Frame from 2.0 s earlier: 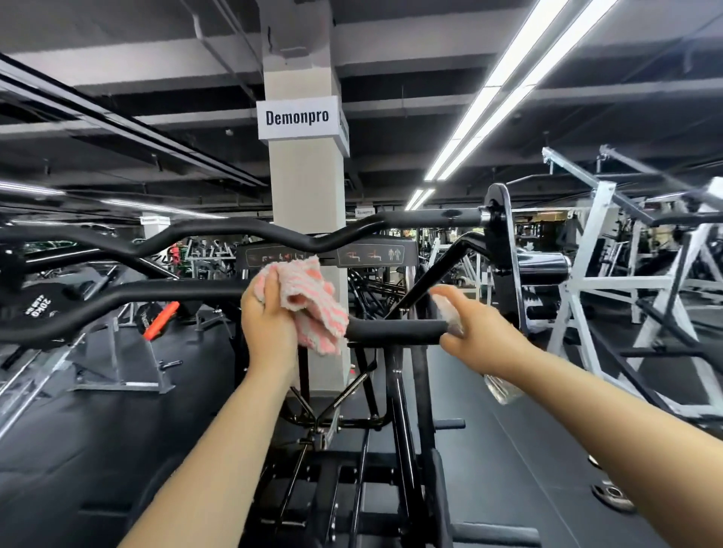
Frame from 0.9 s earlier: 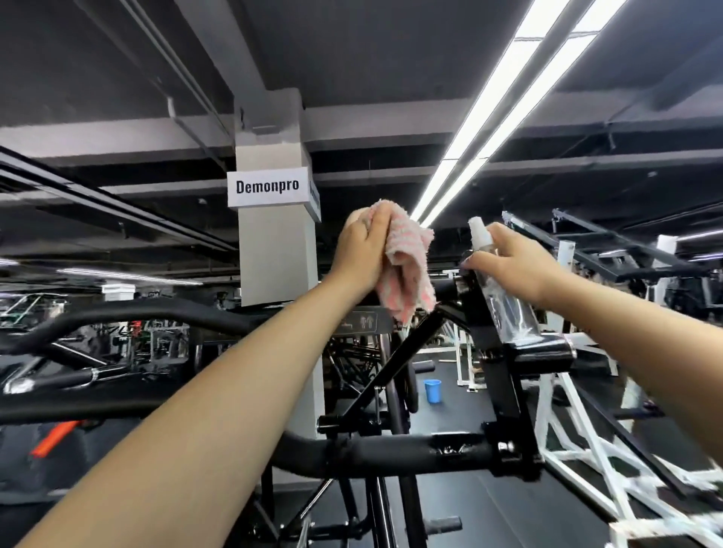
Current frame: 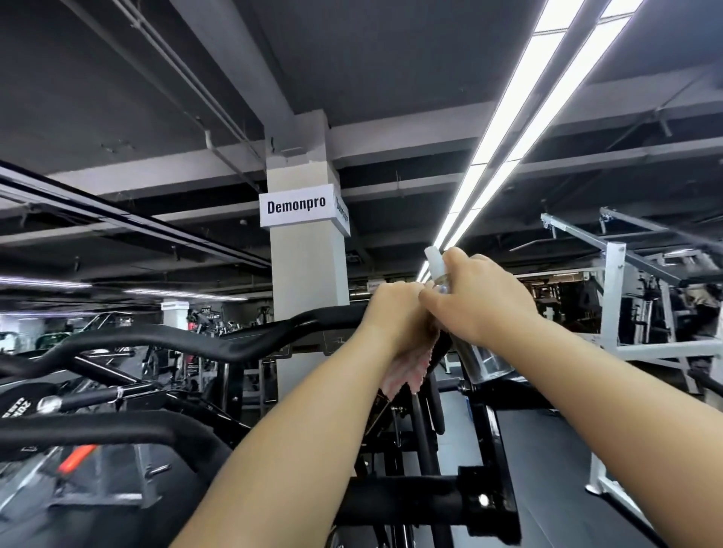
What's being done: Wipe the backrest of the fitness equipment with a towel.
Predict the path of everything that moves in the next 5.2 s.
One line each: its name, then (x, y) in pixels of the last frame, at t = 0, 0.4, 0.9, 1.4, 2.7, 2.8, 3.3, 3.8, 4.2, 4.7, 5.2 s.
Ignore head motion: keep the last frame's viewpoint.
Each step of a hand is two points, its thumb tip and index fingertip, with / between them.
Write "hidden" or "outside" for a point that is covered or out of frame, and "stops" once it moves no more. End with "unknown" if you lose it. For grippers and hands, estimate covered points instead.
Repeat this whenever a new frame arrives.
pink striped towel: (409, 364) (383, 353) (328, 323) (336, 337) (405, 353) (397, 349) (338, 336) (313, 359) (374, 352) (381, 339) (374, 368)
clear spray bottle: (465, 325) (469, 328) (466, 332) (465, 328) (463, 336) (459, 333) (405, 366) (382, 353) (433, 317) (439, 304) (433, 316)
left hand: (435, 303)/(432, 293) (385, 323)/(403, 291) (300, 359)/(318, 292) (372, 287)/(358, 291) (409, 317)/(418, 287) (399, 319)/(415, 280) (294, 341)/(311, 296) (311, 321)/(315, 290) (410, 325)/(393, 307) (412, 243)/(418, 275) (410, 312)/(409, 300)
right hand: (426, 279)/(446, 276) (423, 281)/(448, 275) (422, 290)/(446, 278) (421, 285)/(443, 280) (424, 281)/(445, 278) (423, 282)/(445, 277) (356, 327)/(379, 316) (340, 319)/(364, 317) (399, 276)/(416, 279) (407, 260)/(414, 264) (398, 276)/(416, 278)

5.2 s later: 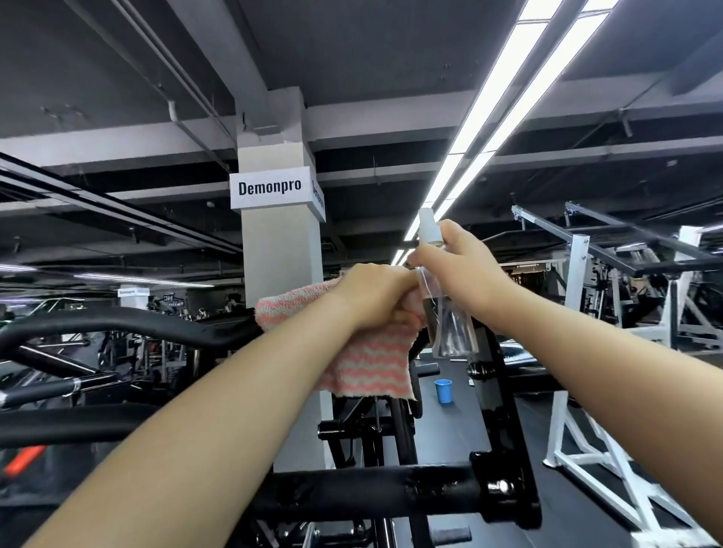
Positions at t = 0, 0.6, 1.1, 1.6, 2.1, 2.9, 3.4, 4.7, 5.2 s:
pink striped towel: (373, 353) (346, 354) (276, 353) (236, 346) (225, 354) (271, 350) (410, 342) (228, 346) (155, 370)
clear spray bottle: (444, 296) (424, 319) (391, 330) (379, 347) (379, 346) (386, 338) (475, 295) (390, 359) (374, 398)
left hand: (411, 293)/(410, 281) (365, 305)/(377, 288) (269, 331)/(310, 297) (198, 395)/(219, 350) (213, 331)/(213, 340) (281, 269)/(280, 303) (441, 232)/(434, 256) (204, 348)/(232, 314) (155, 349)/(161, 374)
right hand: (407, 253)/(427, 256) (377, 278)/(398, 278) (349, 293)/(374, 294) (339, 310)/(357, 309) (340, 307)/(364, 309) (345, 303)/(366, 301) (440, 240)/(457, 246) (358, 318)/(374, 316) (333, 356)/(353, 351)

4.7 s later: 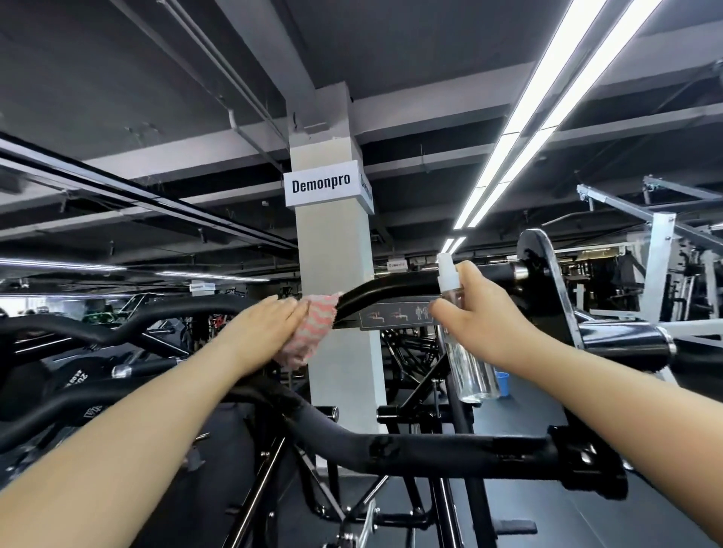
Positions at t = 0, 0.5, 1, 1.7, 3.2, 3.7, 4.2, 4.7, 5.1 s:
pink striped towel: (310, 328) (259, 345) (310, 420) (344, 459) (539, 493) (524, 509) (470, 306) (456, 272) (456, 288)
clear spray bottle: (465, 337) (450, 372) (432, 397) (540, 445) (597, 428) (589, 426) (554, 324) (521, 307) (520, 307)
left hand: (291, 328)/(311, 299) (259, 327)/(263, 349) (300, 437)/(306, 396) (386, 430)/(351, 437) (558, 453)/(521, 414) (522, 430)/(513, 412) (425, 269)/(453, 275) (486, 253)/(508, 264) (490, 278)/(496, 289)
right hand: (432, 300)/(449, 297) (410, 334)/(428, 330) (389, 352)/(409, 350) (485, 395)/(509, 386) (540, 377)/(560, 373) (534, 377)/(559, 375) (510, 282)/(546, 283) (495, 270)/(513, 240) (492, 270)/(512, 236)

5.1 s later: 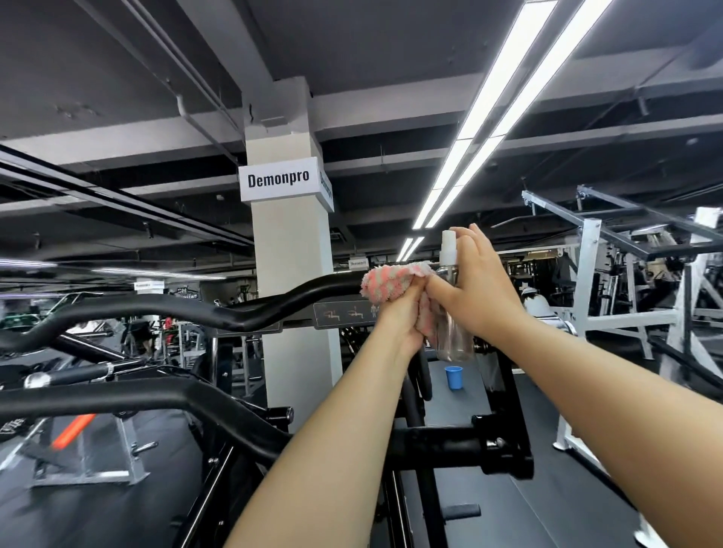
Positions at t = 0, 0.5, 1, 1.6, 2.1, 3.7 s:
pink striped towel: (398, 287) (405, 316) (402, 294) (406, 316) (377, 298) (338, 320)
clear spray bottle: (453, 305) (453, 304) (465, 318) (464, 317) stops
left hand: (429, 278)/(434, 288) (422, 289)/(433, 303) (408, 263)/(417, 280) (407, 283)/(412, 298) (368, 262)/(378, 273) (315, 280)/(329, 307)
right hand: (428, 270)/(448, 237) (430, 272)/(446, 246) (427, 289)/(451, 287) (431, 289)/(453, 286) (433, 287)/(456, 286) (433, 285)/(450, 277)

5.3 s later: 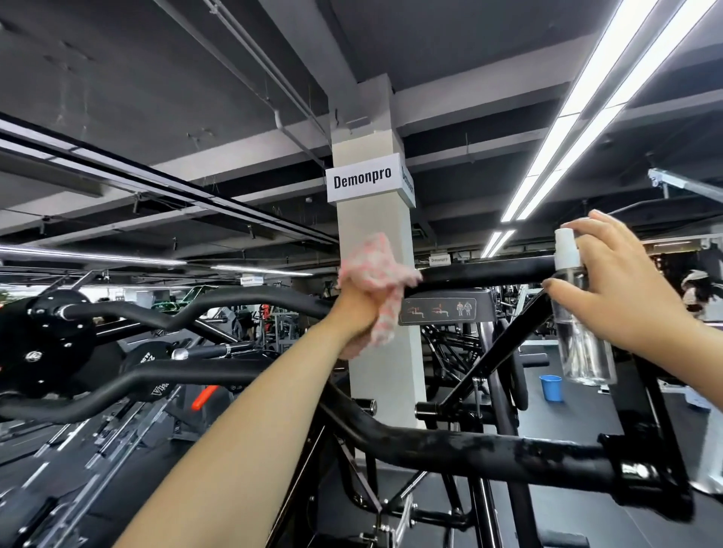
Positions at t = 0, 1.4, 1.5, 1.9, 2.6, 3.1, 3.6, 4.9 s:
pink striped towel: (377, 282) (487, 306) (491, 305) (482, 288) (388, 346) (489, 279) (475, 375) outside
clear spray bottle: (581, 316) (580, 315) (582, 314) (581, 315) (663, 373) (687, 466) (710, 487) (718, 511)
left hand: (390, 280)/(394, 276) (503, 264)/(488, 258) (495, 267)/(487, 251) (478, 231)/(465, 249) (411, 287)/(406, 299) (491, 258)/(506, 260) (443, 347)/(464, 360) (612, 488)/(590, 486)
right hand: (546, 282)/(562, 271) (546, 277)/(566, 268) (546, 277)/(565, 268) (542, 275)/(561, 267) (608, 315)/(628, 319) (629, 406)/(640, 395) (677, 427)/(645, 389) (639, 450)/(685, 445)

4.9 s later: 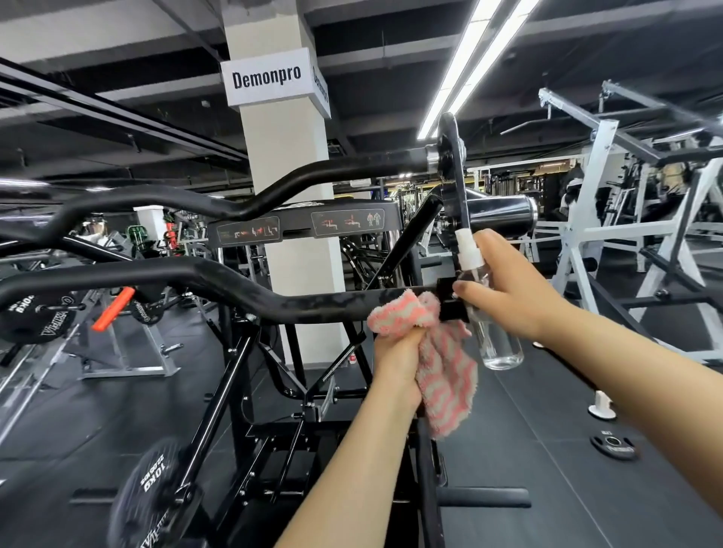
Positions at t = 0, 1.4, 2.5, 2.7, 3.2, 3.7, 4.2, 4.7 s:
pink striped towel: (435, 353) (324, 390) (369, 329) (352, 318) (270, 317) (234, 307) (306, 305) (255, 297)
clear spray bottle: (488, 307) (322, 300) (217, 250) (222, 250) (214, 235) (203, 235) (214, 240) (218, 245)
left hand: (442, 315)/(431, 318) (342, 312)/(344, 280) (224, 238)/(241, 265) (221, 234)/(246, 259) (214, 225)/(247, 239) (205, 223)/(238, 241) (215, 222)/(240, 249) (224, 227)/(236, 255)
right hand: (453, 281)/(478, 273) (296, 260)/(329, 264) (342, 296)/(387, 296) (339, 270)/(364, 294) (249, 254)/(271, 277) (210, 303)/(240, 272) (241, 284)/(239, 251) (276, 320)/(230, 286)

